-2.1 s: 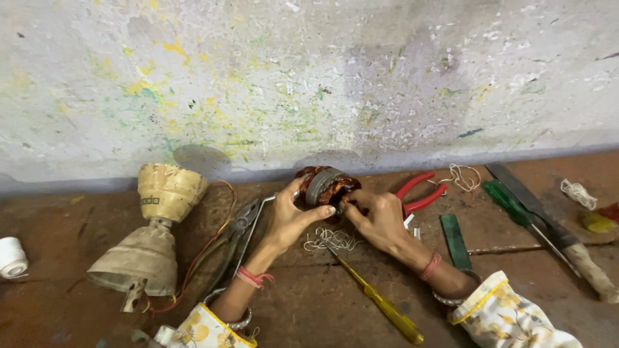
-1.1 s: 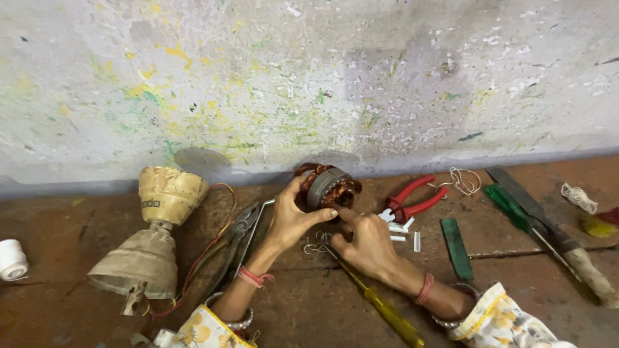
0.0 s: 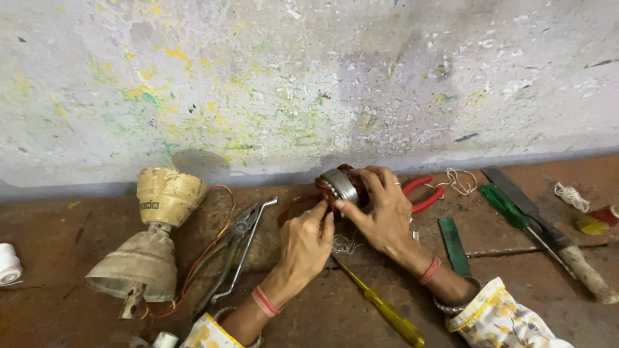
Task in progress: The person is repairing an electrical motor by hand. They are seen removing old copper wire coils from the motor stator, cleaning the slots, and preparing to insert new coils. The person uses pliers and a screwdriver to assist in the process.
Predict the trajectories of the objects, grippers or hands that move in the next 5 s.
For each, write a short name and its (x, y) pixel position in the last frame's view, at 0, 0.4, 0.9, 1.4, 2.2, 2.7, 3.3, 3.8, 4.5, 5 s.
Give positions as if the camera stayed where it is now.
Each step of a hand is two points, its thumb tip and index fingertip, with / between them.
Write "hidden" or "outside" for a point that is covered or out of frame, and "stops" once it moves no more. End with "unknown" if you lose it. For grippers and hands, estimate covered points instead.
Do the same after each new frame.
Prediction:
motor stator with copper windings: (342, 188) (346, 191) (332, 193) (323, 188) (321, 190) (314, 188) (318, 191) (316, 192) (318, 189) (323, 194)
loose copper wire coil: (293, 211) (330, 220) (358, 241) (357, 217) (350, 219) (348, 223) (340, 242) (347, 238) (353, 208) (366, 205)
left hand: (326, 219)/(324, 203) (317, 216)/(320, 197) (338, 222)/(318, 169) (320, 206)/(303, 176) (321, 208)/(305, 177) (312, 201)/(298, 175) (307, 212)/(303, 177) (302, 213)/(300, 178) (313, 214)/(303, 186) (323, 225)/(312, 185)
right hand: (337, 202)/(357, 171) (345, 209)/(355, 171) (352, 198)/(345, 170) (375, 187)/(370, 175) (348, 204)/(348, 202) (356, 219)/(369, 225) (339, 214)/(364, 231) (356, 207)/(368, 218) (342, 241)/(339, 233) (336, 231)/(341, 214)

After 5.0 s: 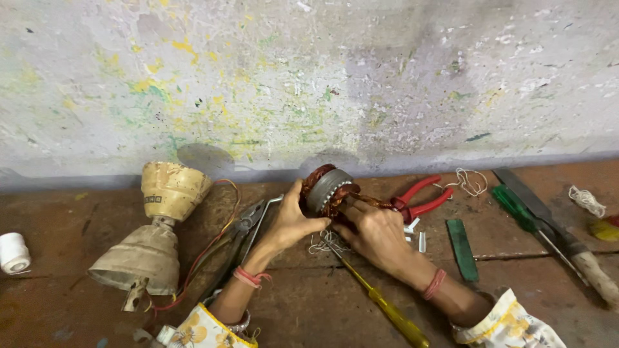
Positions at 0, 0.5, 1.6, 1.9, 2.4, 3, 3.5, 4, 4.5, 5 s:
left hand: (328, 223)/(318, 183) (300, 187)/(305, 176) (326, 200)/(331, 186) (304, 197)/(320, 177) (307, 183)/(306, 175) (334, 228)/(319, 164) (322, 214)/(315, 166) (320, 214)/(312, 167) (321, 217)/(316, 167) (326, 212)/(315, 165)
right hand: (341, 229)/(347, 212) (347, 223)/(346, 212) (351, 226)/(347, 213) (350, 223)/(351, 210) (347, 224)/(349, 213) (354, 222)/(348, 210) (340, 224)/(344, 210) (341, 222)/(342, 215) (338, 220)/(341, 213) (345, 207)/(346, 207)

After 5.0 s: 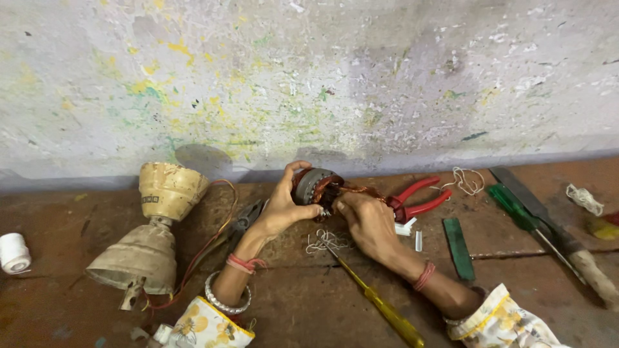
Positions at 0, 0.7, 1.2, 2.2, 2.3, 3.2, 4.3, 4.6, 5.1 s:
motor stator with copper windings: (316, 189) (319, 192) (324, 191) (324, 191) (323, 190) (325, 191) (322, 191) (325, 190) (329, 191)
loose copper wire coil: (364, 193) (373, 192) (375, 196) (378, 189) (377, 189) (377, 191) (374, 189) (377, 190) (379, 189)
left hand: (321, 211)/(311, 164) (322, 214)/(315, 167) (328, 218)/(318, 167) (332, 215)/(317, 164) (329, 214)/(314, 165) (330, 218)/(317, 165) (330, 215)/(313, 163) (330, 218)/(312, 162) (335, 222)/(317, 164)
right hand: (341, 206)/(342, 206) (343, 213)/(345, 209) (340, 210)/(343, 203) (344, 205)/(346, 201) (345, 201)/(353, 202) (346, 215)/(351, 205) (348, 216)/(341, 195) (345, 210)/(345, 202) (345, 202)/(346, 196)

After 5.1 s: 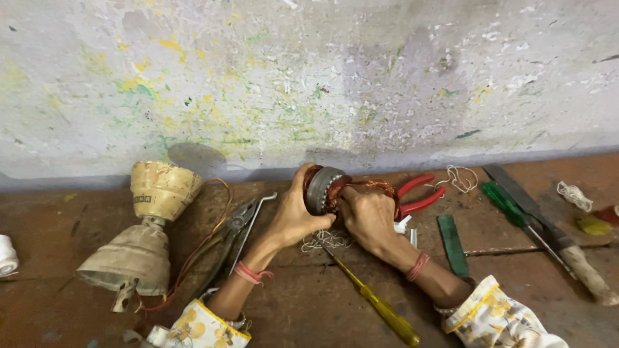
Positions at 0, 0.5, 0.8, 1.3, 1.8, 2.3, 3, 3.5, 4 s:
left hand: (331, 222)/(313, 163) (323, 217)/(315, 167) (326, 219)/(318, 167) (334, 213)/(308, 164) (325, 209)/(301, 165) (325, 216)/(307, 164) (327, 221)/(319, 167) stops
right hand: (341, 201)/(342, 196) (345, 202)/(337, 190) (335, 217)/(334, 198) (341, 210)/(341, 200) (342, 201)/(346, 197) stops

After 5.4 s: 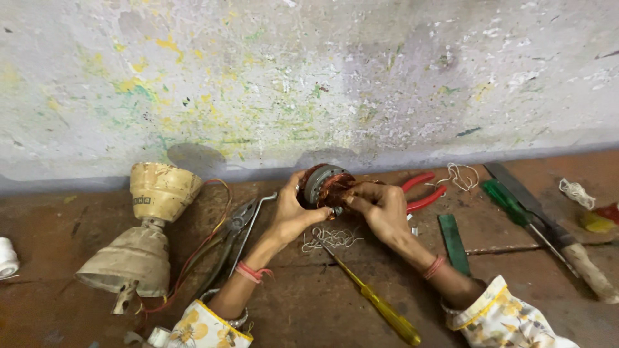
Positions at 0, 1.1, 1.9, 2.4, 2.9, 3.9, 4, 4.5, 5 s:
motor stator with copper windings: (325, 188) (304, 179) (307, 180) stops
loose copper wire coil: (368, 188) (357, 192) (371, 176) (375, 176) (377, 179) (371, 226) (370, 228) (399, 212) (400, 204)
left hand: (330, 211)/(316, 172) (309, 194)/(295, 165) (315, 198)/(298, 164) (312, 197)/(296, 164) (311, 198)/(296, 163) (317, 200)/(299, 165) (317, 200)/(300, 165) (316, 193)/(298, 166) (317, 200)/(298, 161)
right hand: (352, 199)/(351, 194) (397, 186)/(385, 189) (340, 214)/(327, 202) (344, 198)/(337, 179) (347, 194)/(339, 175) (342, 199)/(351, 178) (340, 205)/(348, 176) (324, 222)/(340, 200) (337, 207)/(337, 197)

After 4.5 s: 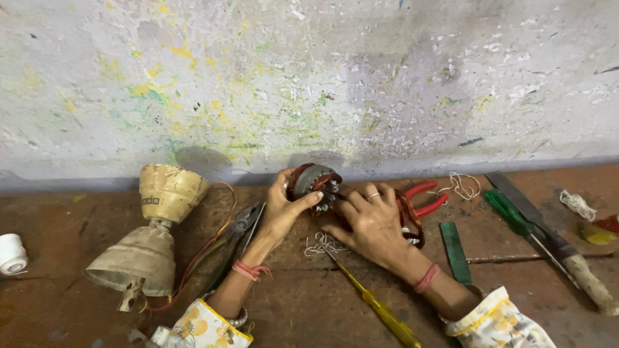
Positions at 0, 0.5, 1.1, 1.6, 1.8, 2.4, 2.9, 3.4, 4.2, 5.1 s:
motor stator with copper windings: (314, 186) (315, 185) (323, 189) (321, 188) (321, 189) (318, 187) (322, 188) (322, 189) (327, 192) (322, 188)
loose copper wire coil: (401, 218) (403, 210) (405, 211) (409, 213) (410, 215) (387, 228) (383, 229) (381, 233) (380, 233) (365, 239)
left hand: (320, 197)/(303, 171) (321, 205)/(303, 166) (332, 215)/(317, 169) (329, 213)/(319, 172) (326, 214)/(318, 170) (321, 212)/(314, 170) (328, 215)/(319, 170) (330, 213)/(321, 171) (335, 220)/(325, 173) (328, 214)/(317, 170)
right hand: (328, 226)/(344, 205) (341, 212)/(341, 202) (339, 204)/(343, 197) (344, 210)/(350, 205) (350, 207)/(353, 205) (357, 204)/(357, 196) (353, 211)/(362, 212) (348, 211)/(356, 209) (349, 212)/(350, 204) (350, 213)/(358, 209)

